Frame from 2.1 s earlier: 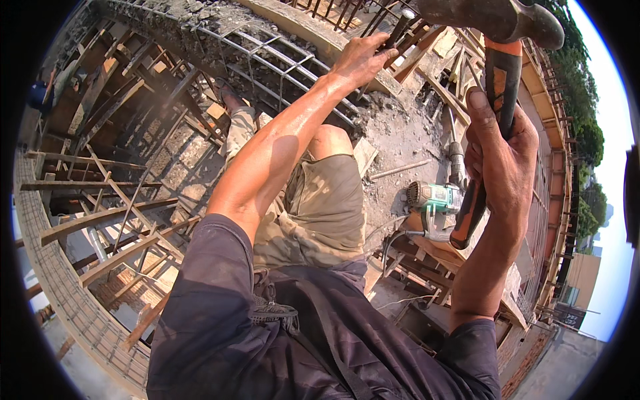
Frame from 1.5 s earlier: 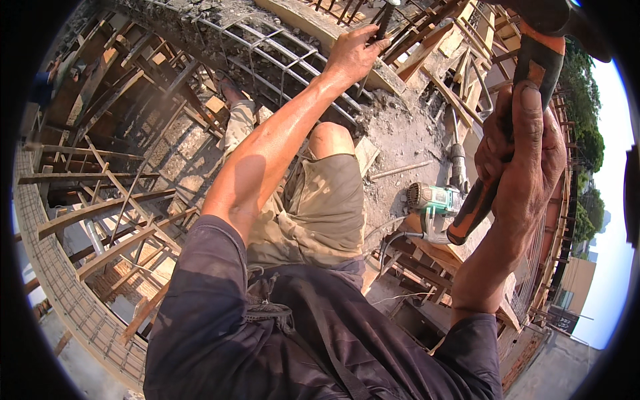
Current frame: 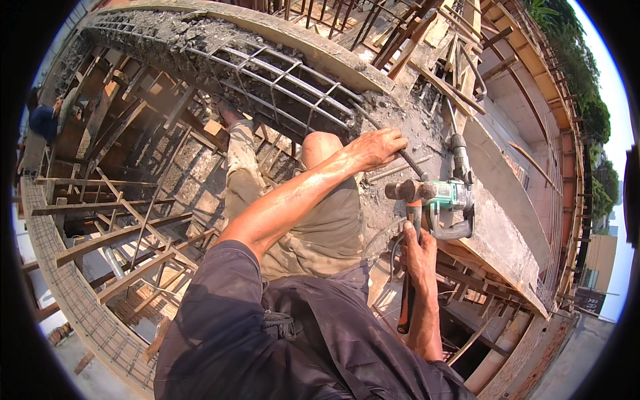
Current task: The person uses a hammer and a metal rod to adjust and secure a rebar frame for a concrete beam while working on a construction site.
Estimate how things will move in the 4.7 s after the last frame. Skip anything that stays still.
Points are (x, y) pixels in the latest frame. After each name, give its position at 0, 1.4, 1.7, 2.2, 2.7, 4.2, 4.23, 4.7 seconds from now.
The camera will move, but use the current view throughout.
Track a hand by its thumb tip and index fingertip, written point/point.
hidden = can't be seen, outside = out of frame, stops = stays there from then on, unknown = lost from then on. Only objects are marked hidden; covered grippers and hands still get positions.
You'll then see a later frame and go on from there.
ball-peen hammer with black and orange handle: (413, 240) (511, 255) (545, 303) (550, 307) (543, 301) (515, 279) (520, 282) (505, 270)
long steel chisel rod: (385, 139) (440, 144) (444, 133) (446, 131) (438, 125) (437, 135) (439, 134) (439, 150)
left hand: (394, 152)/(396, 144) (473, 140)/(455, 152) (478, 126)/(458, 139) (478, 121)/(458, 134) (475, 119)/(457, 132) (473, 134)/(453, 143) (475, 133)/(455, 141) (475, 159)/(455, 166)
right hand: (408, 224)/(409, 242) (510, 261)/(496, 260) (562, 315)/(539, 293) (573, 301)/(548, 290) (562, 299)/(532, 286) (523, 286)/(496, 277) (536, 292)/(506, 279) (521, 285)/(486, 265)

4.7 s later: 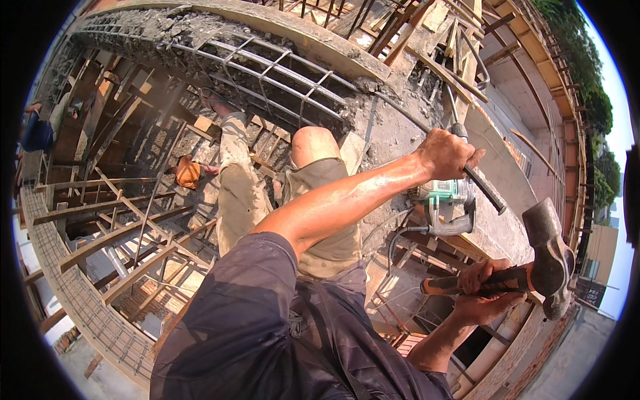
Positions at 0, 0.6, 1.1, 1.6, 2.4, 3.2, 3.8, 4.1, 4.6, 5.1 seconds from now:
ball-peen hammer with black and orange handle: (505, 280) (495, 269) (471, 289) (503, 282) (389, 246) (382, 245) (384, 246) (387, 244) (394, 239) (393, 236)
long steel chisel rod: (441, 145) (442, 143) (392, 177) (428, 91) (307, 76) (309, 85) (221, 48) (141, 129) (126, 223) (106, 209)
left hand: (479, 156)/(458, 163) (479, 153)/(461, 158) (413, 218)/(396, 210) (463, 84)/(441, 94) (368, 62)/(370, 54) (343, 82)/(348, 69) (239, 42)/(230, 26) (155, 125)/(142, 115) (129, 208)/(126, 209) (70, 192)/(95, 206)
right hand: (520, 298)/(486, 273) (513, 282)/(480, 271) (497, 289)/(465, 289) (529, 294)/(494, 280) (394, 233)/(384, 256) (391, 232)/(377, 254) (395, 230)/(380, 252) (399, 227)/(385, 248) (404, 221)/(391, 242) (403, 220)/(389, 241)

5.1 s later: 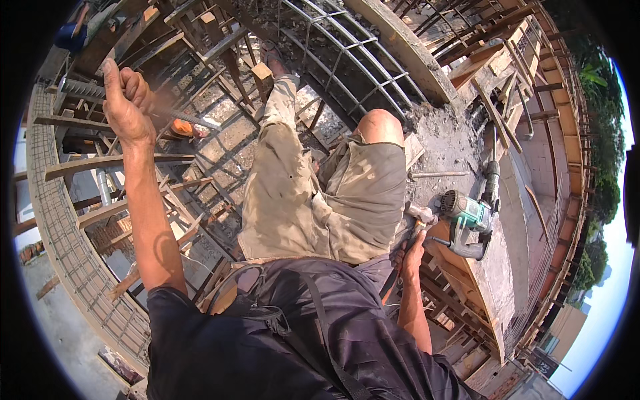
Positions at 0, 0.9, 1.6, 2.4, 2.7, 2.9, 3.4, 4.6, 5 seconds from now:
ball-peen hammer with black and orange handle: (412, 243) (404, 246) (539, 351) (513, 327) (540, 391) (513, 321) (540, 361) (512, 314) (544, 370)
long steel chisel rod: (142, 103) (509, 121) (510, 183) (505, 183) (503, 179) (505, 182) (504, 182) (499, 178) (501, 176)
left hand: (108, 63)/(129, 93) (557, 128)/(530, 138) (550, 209)/(533, 206) (537, 210)/(530, 204) (533, 202)/(527, 196) (540, 205)/(527, 199) (536, 203)/(523, 197) (533, 197)/(516, 193) (531, 199)/(517, 195)
right hand: (426, 232)/(407, 248) (422, 234)/(401, 249) (558, 347)/(554, 335) (528, 308)/(516, 328) unknown

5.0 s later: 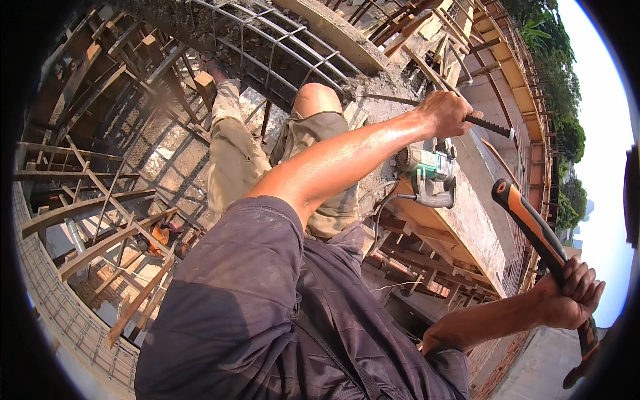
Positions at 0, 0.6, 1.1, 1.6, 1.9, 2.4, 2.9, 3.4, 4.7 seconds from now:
ball-peen hammer with black and orange handle: (560, 270) (541, 252) (433, 241) (405, 230) (421, 230) (543, 276) (562, 265) (563, 255) (378, 223)
long steel chisel rod: (440, 110) (436, 109) (329, 29) (353, 13) (450, 58) (449, 101) (440, 91) (437, 86) (355, 26)
left hand: (476, 121)/(461, 123) (469, 121)/(459, 121) outside outside (493, 63)/(474, 71) (488, 113)/(472, 116) (480, 96)/(462, 102) (476, 86)/(461, 94) outside/(357, 0)
right hand: (598, 284)/(580, 297) (569, 251)/(554, 267) (418, 231)/(423, 247) (391, 223)/(398, 237) (404, 222)/(411, 240) (573, 259)/(553, 279) (598, 249)/(582, 262) (576, 230)/(565, 241) (365, 220)/(369, 228)

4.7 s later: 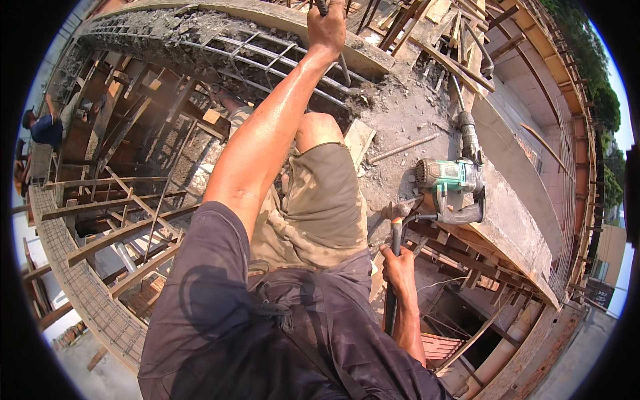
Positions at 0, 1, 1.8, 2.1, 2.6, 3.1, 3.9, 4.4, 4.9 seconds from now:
ball-peen hammer with black and orange handle: (395, 250) (384, 252) (521, 164) (458, 133) (454, 126) (426, 210) (485, 68) (451, 17) (428, 50)
long steel chisel rod: (333, 38) (366, 27) (399, 69) (392, 64) (387, 61) (267, 12) (334, 23) (342, 22) (328, 29)
left hand: outside/(328, 6) (390, 14)/(376, 32) (430, 65)/(418, 74) (425, 62)/(414, 68) (414, 52)/(403, 60) outside (358, 16)/(351, 25) (362, 21)/(351, 34) (348, 22)/(334, 35)
right hand: (381, 247)/(386, 255) (379, 242)/(380, 247) (517, 133)/(513, 163) (464, 111)/(468, 136) (449, 105)/(459, 127) (414, 195)/(422, 208) (455, 40)/(455, 62) outside/(420, 17) (402, 5)/(418, 27)

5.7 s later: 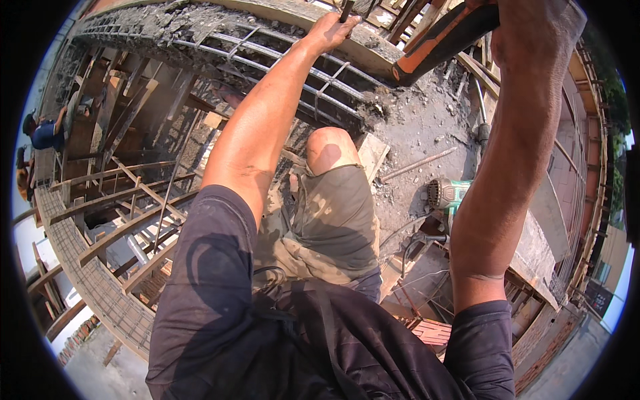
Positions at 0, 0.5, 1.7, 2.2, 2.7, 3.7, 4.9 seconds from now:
ball-peen hammer with black and orange handle: (475, 22) (506, 98) (401, 256) (400, 256) (395, 255) (453, 262) (516, 290)
long steel chisel rod: (340, 24) (344, 27) (329, 8) (327, 27) (402, 35) (486, 56) (382, 34)
left hand: (362, 22)/(350, 33) (360, 34)/(350, 32) outside/(338, 3) outside unknown
right hand: outside outside/(466, 14) (391, 242)/(395, 254) (390, 246)/(394, 260) (387, 242)/(390, 251) (451, 247)/(444, 249) (565, 276)/(527, 267)

